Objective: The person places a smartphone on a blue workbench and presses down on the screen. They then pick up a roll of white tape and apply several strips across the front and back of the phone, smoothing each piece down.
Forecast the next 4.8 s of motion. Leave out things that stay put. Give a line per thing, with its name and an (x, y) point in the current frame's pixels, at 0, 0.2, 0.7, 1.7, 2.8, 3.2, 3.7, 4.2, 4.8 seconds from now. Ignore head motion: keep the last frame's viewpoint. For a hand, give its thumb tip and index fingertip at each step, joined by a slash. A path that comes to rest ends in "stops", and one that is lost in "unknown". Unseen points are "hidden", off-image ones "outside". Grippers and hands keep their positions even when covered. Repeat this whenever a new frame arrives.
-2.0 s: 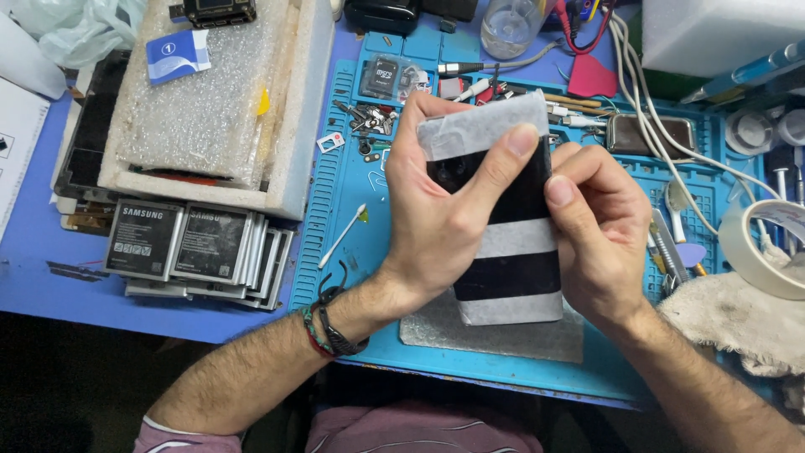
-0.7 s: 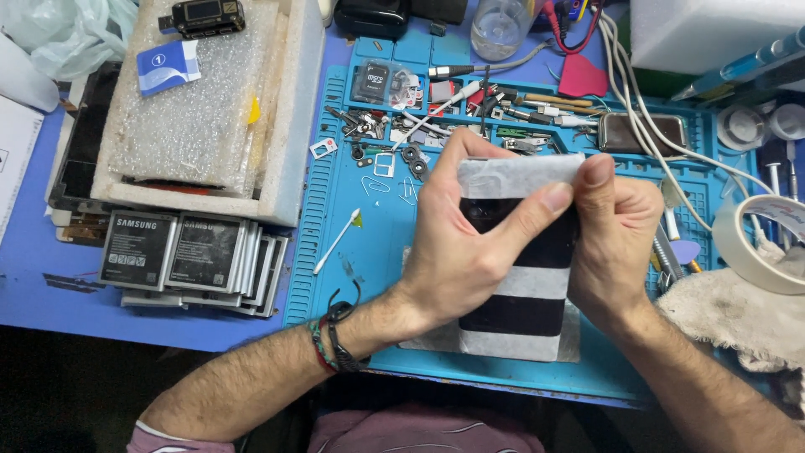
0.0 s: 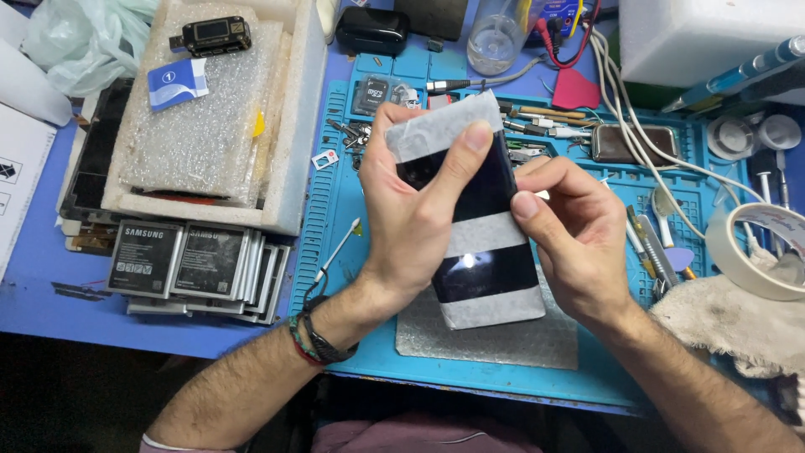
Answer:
black smartphone with white tape strips: (467, 211) (512, 272) (506, 265) (492, 246) (481, 234) (484, 233) (475, 226) (453, 194) (448, 190)
left hand: (477, 131)/(435, 135) (547, 205)/(500, 196) (544, 195)/(495, 184) (520, 168)/(481, 159) (502, 159)/(466, 148) (505, 159)/(467, 150) (485, 144)/(453, 138) (449, 111)/(413, 114) (440, 105)/(406, 113)
right hand: (520, 198)/(517, 196) (582, 149)/(583, 226) (579, 154)/(575, 230) (543, 174)/(556, 217) (580, 193)/(540, 211) (533, 201)/(551, 209) (536, 232)/(536, 200) (511, 208)/(507, 181) (515, 191)/(545, 243)

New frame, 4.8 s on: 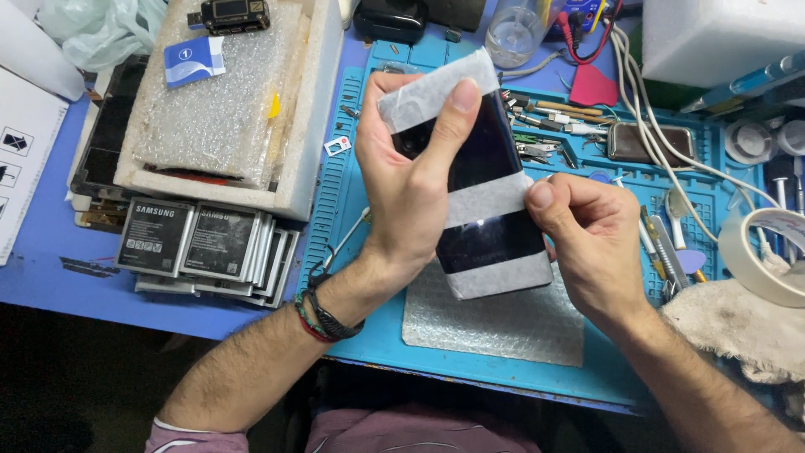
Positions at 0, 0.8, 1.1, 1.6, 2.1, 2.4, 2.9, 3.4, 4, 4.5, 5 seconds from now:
black smartphone with white tape strips: (468, 180) (464, 178) (424, 144) (424, 141) (431, 145) (475, 188) (491, 204) (484, 197) (438, 151) (448, 158) (453, 162)
left hand: (467, 92)/(430, 100) (455, 94)/(422, 101) (390, 48)/(372, 66) (383, 47)/(368, 63) (395, 52)/(371, 61) (474, 104)/(432, 108) (501, 129)/(456, 124) (494, 113)/(450, 118) (412, 57)/(394, 73) (426, 62)/(407, 75) (435, 69)/(413, 89)
right hand: (534, 185)/(561, 239) (529, 191)/(557, 237) (518, 213)/(505, 191) (530, 226)/(506, 193) (527, 222)/(513, 206) (536, 192)/(569, 242) (550, 193)/(566, 251) (541, 189)/(563, 242) (526, 239)/(518, 212) (526, 240)/(525, 222) (520, 249)/(535, 235)

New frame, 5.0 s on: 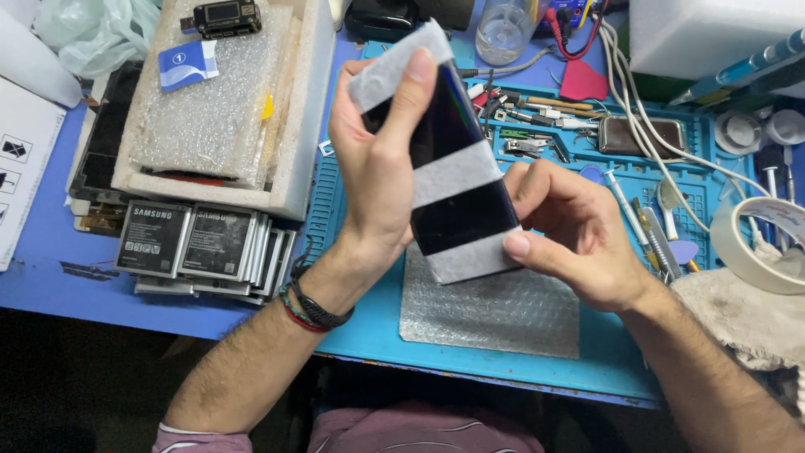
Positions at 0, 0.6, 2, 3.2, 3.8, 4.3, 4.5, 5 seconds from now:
black smartphone with white tape strips: (440, 156) (438, 151) (425, 138) (502, 283) (515, 276) (479, 282) (492, 291) (480, 290)
left hand: (419, 63)/(399, 84) (410, 53)/(397, 74) (390, 43)/(379, 63) (535, 280)/(537, 261) (541, 262)/(521, 248) (532, 258)/(517, 231) (540, 271)/(529, 218) (528, 266)/(496, 243)
right hand: (509, 240)/(523, 226) (530, 195)/(503, 192) (511, 201)/(492, 178) (546, 234)/(542, 212) (582, 230)/(575, 207) (540, 230)/(561, 254) (477, 191)/(575, 222) (611, 200)/(600, 220)

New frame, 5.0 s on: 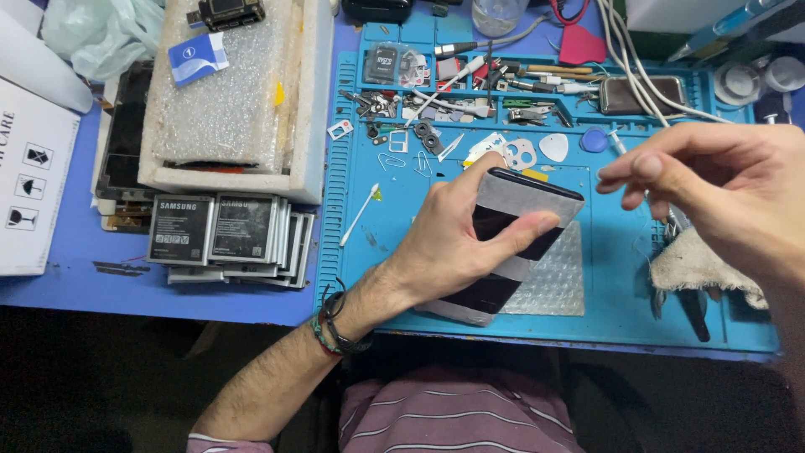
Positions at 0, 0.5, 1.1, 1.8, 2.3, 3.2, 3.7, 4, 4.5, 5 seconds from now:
black smartphone with white tape strips: (506, 249) (518, 257) (504, 254) (496, 253) (501, 257) (474, 219) (471, 215) (460, 203) (455, 205) (470, 220)
left hand: (551, 222)/(517, 204) (560, 244)/(539, 208) (547, 223)/(525, 198) (543, 216)/(512, 199) (550, 217)/(520, 204) (480, 141)/(463, 161) (479, 135)/(465, 146) (447, 127)/(442, 138) (444, 130)/(437, 147) (480, 149)/(457, 165)
right hand: (625, 155)/(615, 176) (498, 178)/(609, 191) (489, 170)/(586, 190) (559, 193)/(558, 197) (552, 171)/(580, 196) (519, 133)/(516, 177) (511, 128)/(515, 186) (490, 163)/(492, 169) (503, 160)/(491, 173) (511, 127)/(503, 169)

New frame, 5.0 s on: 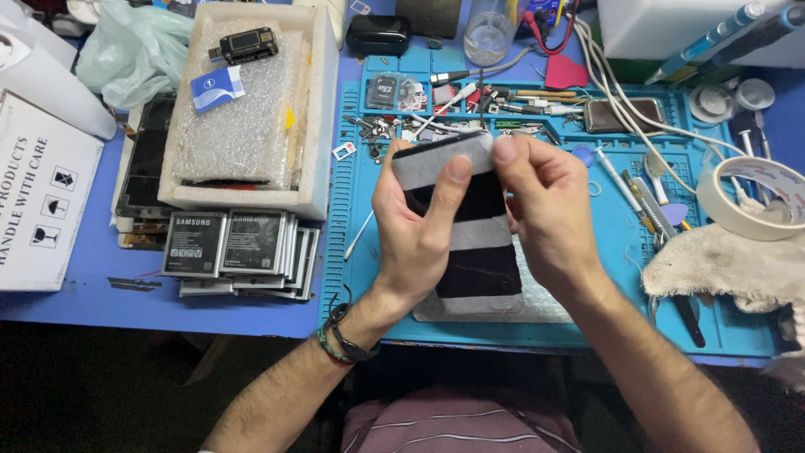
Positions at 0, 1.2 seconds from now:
left hand: (468, 160)/(448, 175) (445, 141)/(440, 154)
right hand: (498, 143)/(492, 182) (488, 214)/(478, 180)

